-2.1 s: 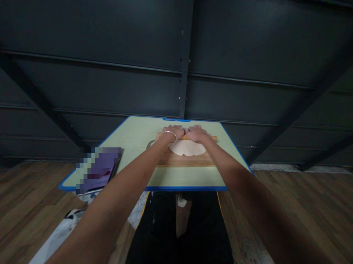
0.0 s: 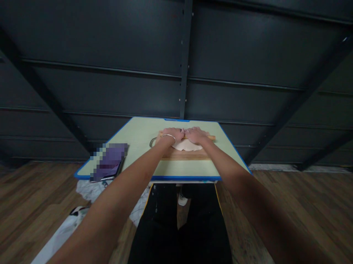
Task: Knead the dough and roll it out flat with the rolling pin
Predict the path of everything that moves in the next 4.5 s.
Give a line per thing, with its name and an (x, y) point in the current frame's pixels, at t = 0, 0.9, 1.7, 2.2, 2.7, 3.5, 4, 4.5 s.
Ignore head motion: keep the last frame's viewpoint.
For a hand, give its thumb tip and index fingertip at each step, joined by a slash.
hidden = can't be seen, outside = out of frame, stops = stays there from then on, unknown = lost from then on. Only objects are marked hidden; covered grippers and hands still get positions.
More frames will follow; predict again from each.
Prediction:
left hand: (185, 129)/(180, 133) (184, 132)/(178, 136) (183, 133)/(177, 138) (182, 134)/(177, 138) (181, 135)/(177, 139) (182, 137)/(176, 142) (183, 139)/(179, 142) (183, 142)/(183, 140)

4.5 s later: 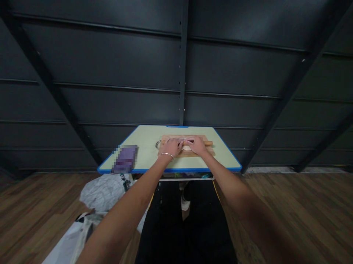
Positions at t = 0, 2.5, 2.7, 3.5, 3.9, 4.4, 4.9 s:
left hand: (183, 143)/(183, 142) (181, 146)/(177, 144) (180, 144)/(177, 144) (180, 145)/(178, 142) (179, 147)/(178, 141) (180, 148)/(178, 141) (180, 151)/(177, 143)
right hand: (185, 142)/(183, 140) (188, 143)/(191, 144) (189, 144)/(191, 145) (192, 146)/(193, 144) (192, 147)/(193, 146) (195, 147)/(192, 148) (193, 149)/(190, 148)

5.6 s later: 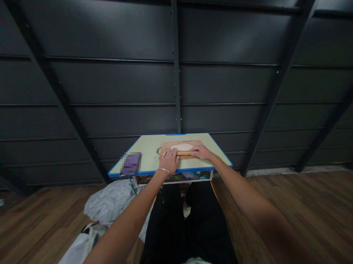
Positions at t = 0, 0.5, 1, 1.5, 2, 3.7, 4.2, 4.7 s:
left hand: (178, 157)/(176, 150) (178, 155)/(177, 149) (178, 154)/(178, 150) (178, 155)/(178, 150) (183, 158)/(179, 149) (181, 155)/(183, 143) stops

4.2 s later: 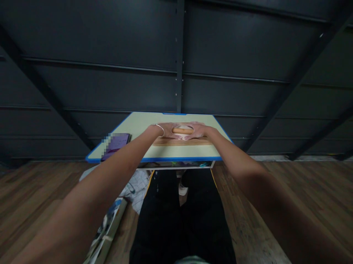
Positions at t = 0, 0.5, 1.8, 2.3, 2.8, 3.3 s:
right hand: (183, 141)/(181, 125) (182, 140)/(181, 125) (180, 136)/(180, 129) (180, 130)/(179, 127) (182, 125)/(182, 126) (183, 122)/(185, 126)

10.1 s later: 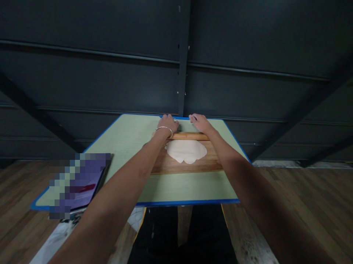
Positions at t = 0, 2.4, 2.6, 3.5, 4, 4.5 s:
right hand: (189, 115)/(189, 122) (190, 118)/(191, 125) (186, 122)/(187, 126) (188, 121)/(191, 128) stops

